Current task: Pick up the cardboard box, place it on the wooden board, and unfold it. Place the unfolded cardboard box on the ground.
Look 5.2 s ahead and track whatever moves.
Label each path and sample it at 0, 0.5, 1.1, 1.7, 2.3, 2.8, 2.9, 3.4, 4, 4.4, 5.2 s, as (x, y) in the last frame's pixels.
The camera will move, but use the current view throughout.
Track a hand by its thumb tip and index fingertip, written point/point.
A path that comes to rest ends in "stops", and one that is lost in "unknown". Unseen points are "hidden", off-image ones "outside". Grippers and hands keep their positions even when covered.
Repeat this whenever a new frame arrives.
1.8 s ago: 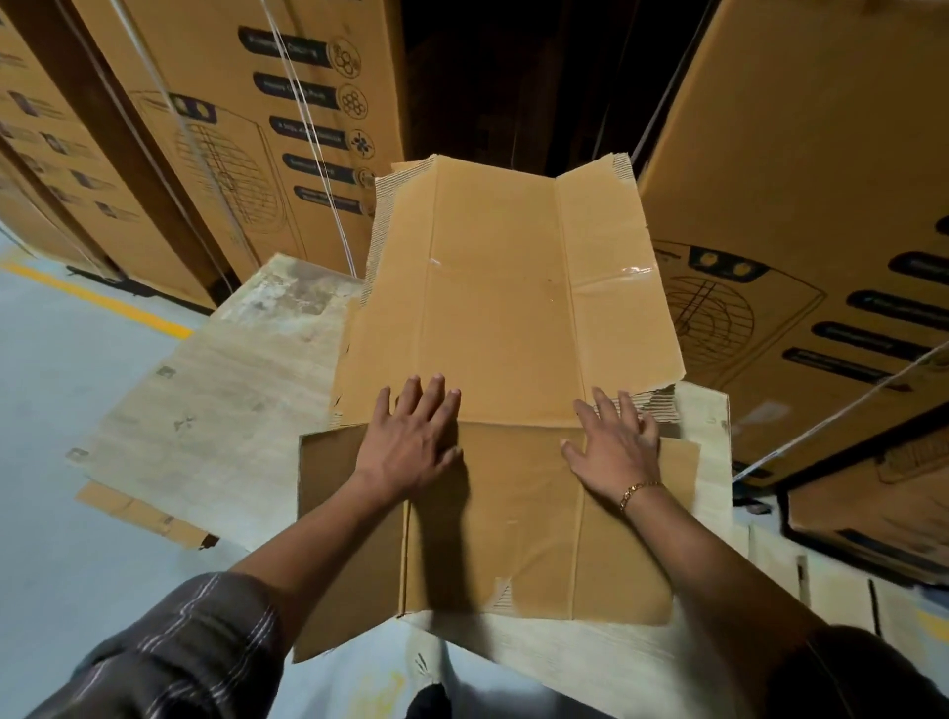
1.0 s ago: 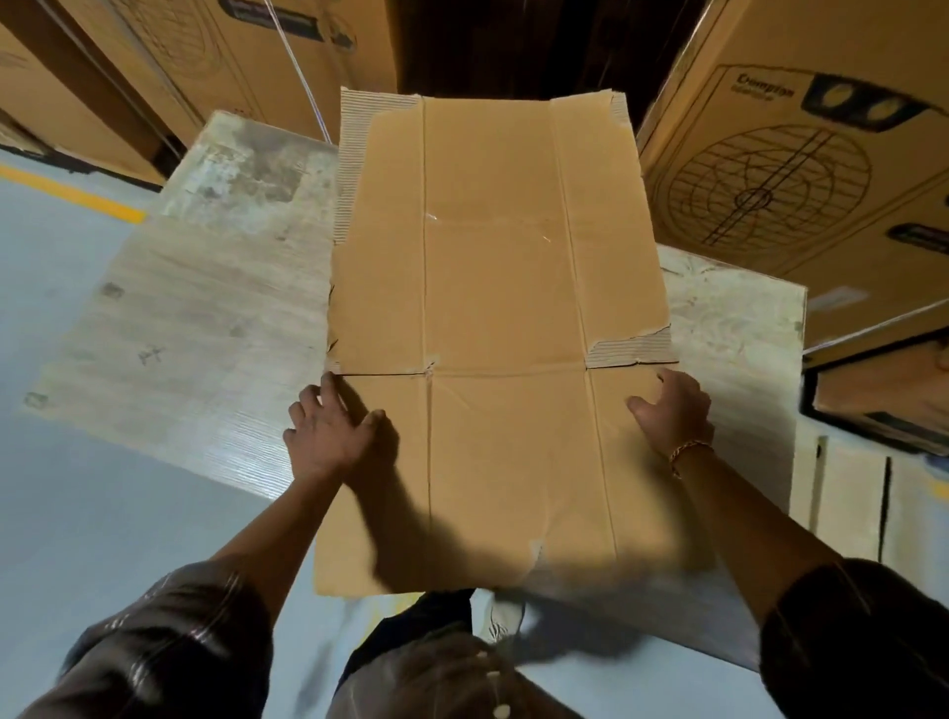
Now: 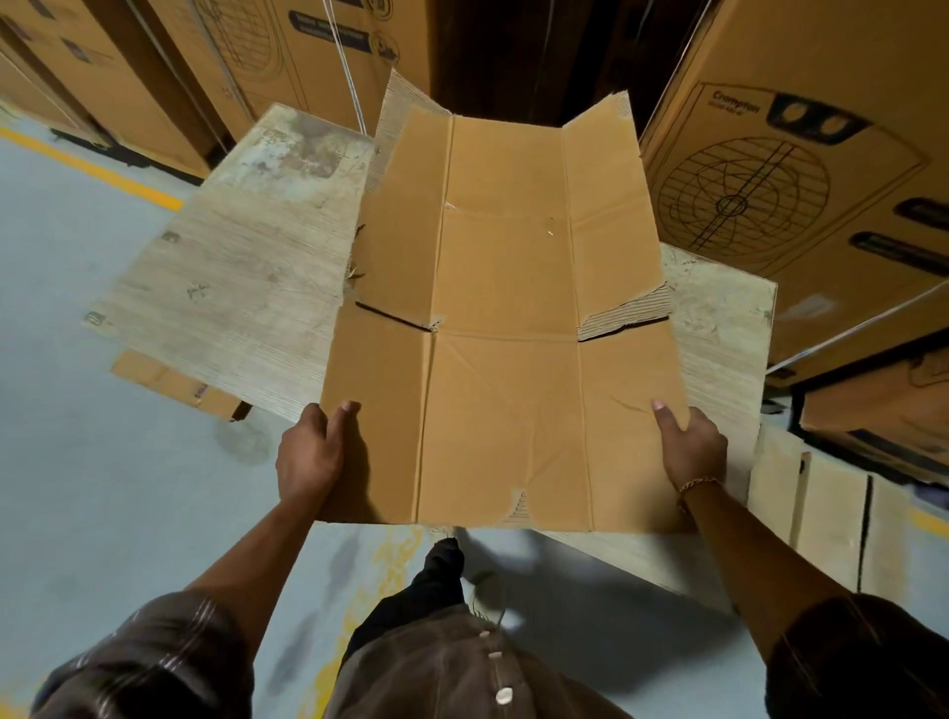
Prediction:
plain flattened cardboard box: (504, 319) (447, 326) (114, 327) outside outside outside outside (37, 269) (159, 307) (195, 313) (159, 293)
left hand: (345, 398)/(328, 438) (244, 451)/(238, 501) outside outside outside outside outside outside (61, 306)/(52, 321) (108, 319)/(99, 327) (68, 301)/(75, 284)
right hand: (660, 400)/(675, 414) (635, 402)/(640, 424) (336, 352)/(359, 379) (118, 248)/(137, 279) (75, 173)/(108, 207) (40, 218)/(75, 255) (30, 230)/(82, 266) (101, 324)/(119, 339) (204, 355)/(208, 371) (234, 375)/(240, 379) (137, 329)/(170, 319)

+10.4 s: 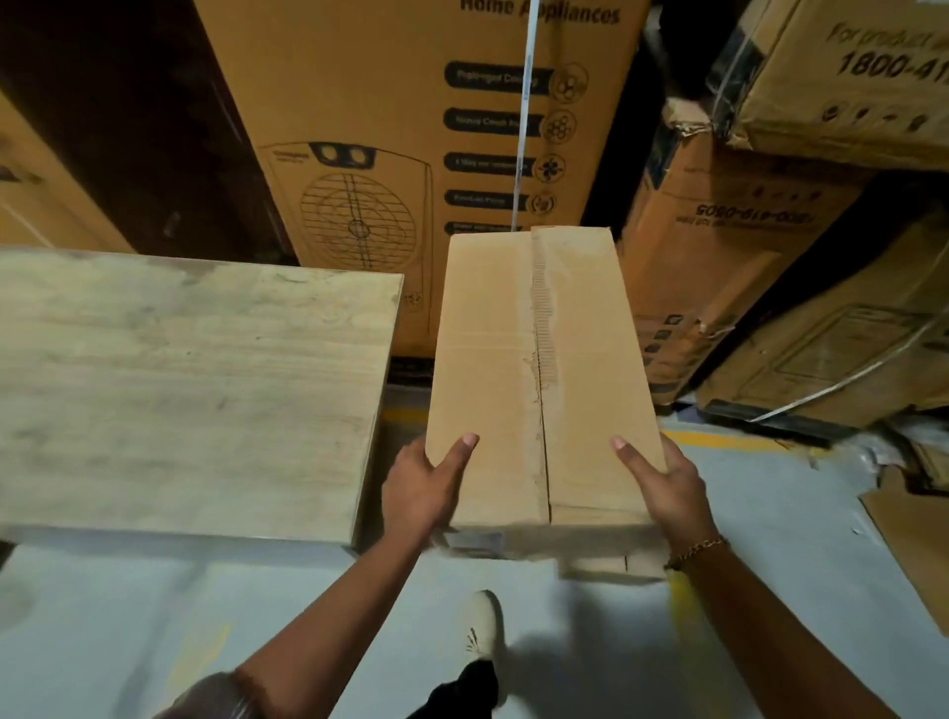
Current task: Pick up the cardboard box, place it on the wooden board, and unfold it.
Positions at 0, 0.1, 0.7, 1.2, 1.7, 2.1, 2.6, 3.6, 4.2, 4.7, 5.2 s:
Mi cardboard box with orange tape: (540, 383) (510, 375) (103, 321) (22, 320) outside outside outside (32, 332) (40, 361) (51, 357) (80, 349)
left hand: (471, 430)/(456, 441) (427, 428)/(415, 441) outside outside outside outside outside outside outside outside outside
right hand: (620, 442)/(629, 436) (591, 435)/(601, 426) (163, 347)/(248, 338) (83, 343)/(153, 310) outside/(7, 333) outside/(26, 341) (194, 311)/(213, 254) (55, 285)/(112, 309) (88, 462)/(126, 414) (29, 384)/(110, 381) (62, 250)/(84, 266)

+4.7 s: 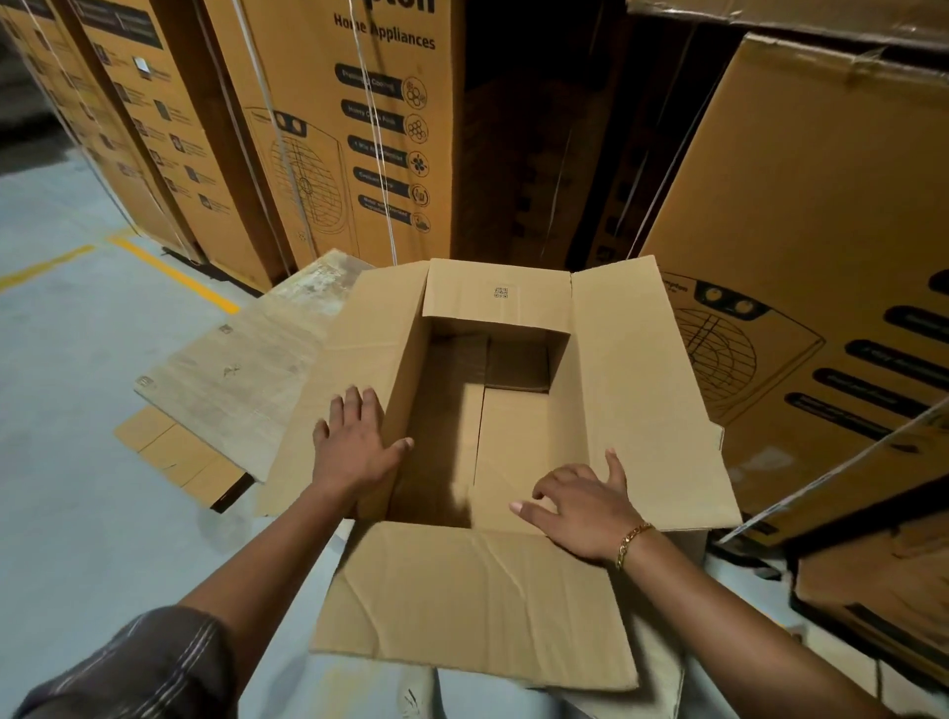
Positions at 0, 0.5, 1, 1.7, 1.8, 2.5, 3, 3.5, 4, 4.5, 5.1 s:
Mi cardboard box with orange tape: (486, 445) (477, 422) (474, 401) (478, 407) (477, 405) (488, 402) (475, 389) (338, 355) (306, 347) (344, 355) (316, 347)
left hand: (409, 432)/(365, 384) (419, 384)/(385, 336) (412, 392)/(385, 336) (407, 400)/(386, 333) (406, 401)/(385, 334) (424, 386)/(393, 337) (342, 460)/(356, 415) (251, 342)/(286, 363) (275, 368)/(286, 314) (229, 408)/(230, 404) (221, 342)/(209, 345)
right hand: (513, 497)/(532, 494) (504, 338)/(502, 350) (516, 271)/(537, 237) (530, 287)/(540, 274) (534, 289)/(543, 272) (670, 431)/(684, 428) (657, 370)/(660, 358) (391, 315)/(397, 309) (373, 309)/(375, 318) (421, 388)/(427, 389) (400, 381)/(419, 369)

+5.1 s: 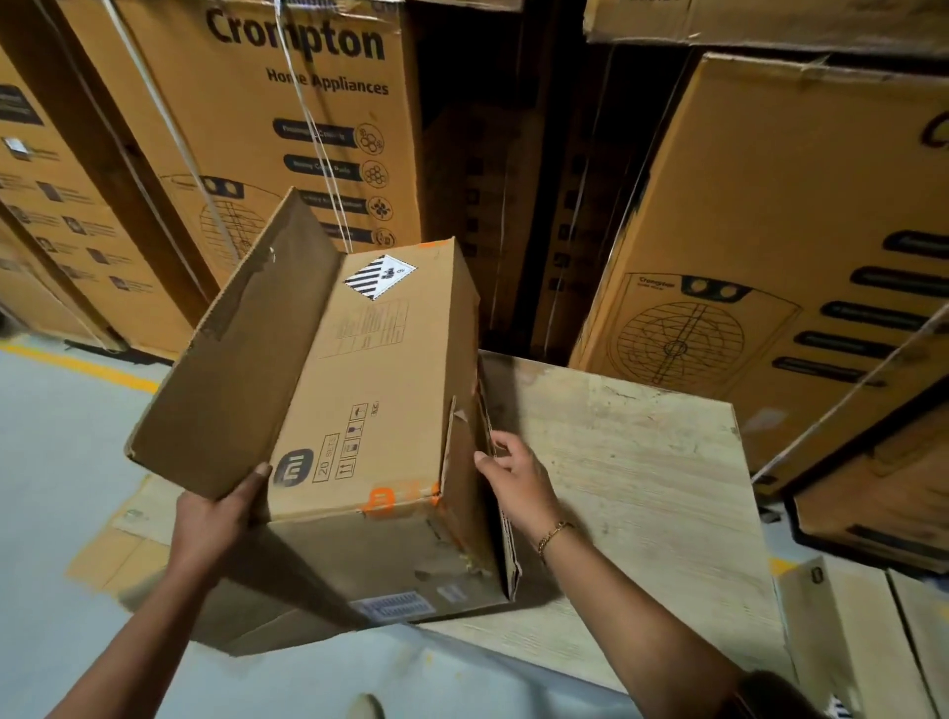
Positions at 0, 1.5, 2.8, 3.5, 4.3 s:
Mi cardboard box with orange tape: (371, 437) (336, 382) (369, 367) (323, 396) (409, 435)
left hand: (265, 461)/(242, 465) (381, 401)/(396, 377) (336, 358)/(339, 351) (188, 427)/(190, 414) (344, 422)/(307, 431)
right hand: (473, 451)/(483, 432) (420, 404)/(451, 366) (397, 313)/(427, 286) (429, 264)/(458, 240) (499, 407)/(506, 373)

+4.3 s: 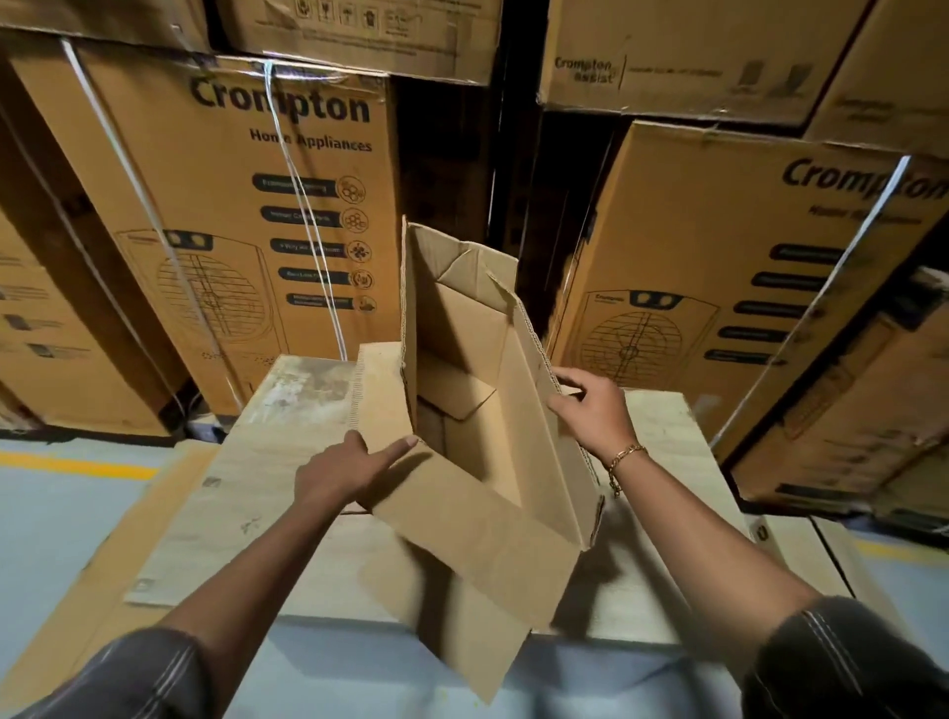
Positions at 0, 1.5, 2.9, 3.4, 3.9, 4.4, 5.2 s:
Mi cardboard box with orange tape: (472, 437) (504, 426) (495, 464) (491, 479) (488, 489) (318, 473) outside
left hand: (416, 433)/(363, 454) (618, 520)/(569, 470) (403, 491)/(384, 467) (369, 492)/(345, 519) (340, 535)/(317, 586) (121, 589)/(116, 644) outside
right hand: (549, 400)/(547, 373) (663, 463)/(666, 456) (570, 570)/(603, 547) (597, 574)/(601, 609) (622, 557)/(629, 593) (476, 511)/(505, 524) (66, 547)/(104, 564)

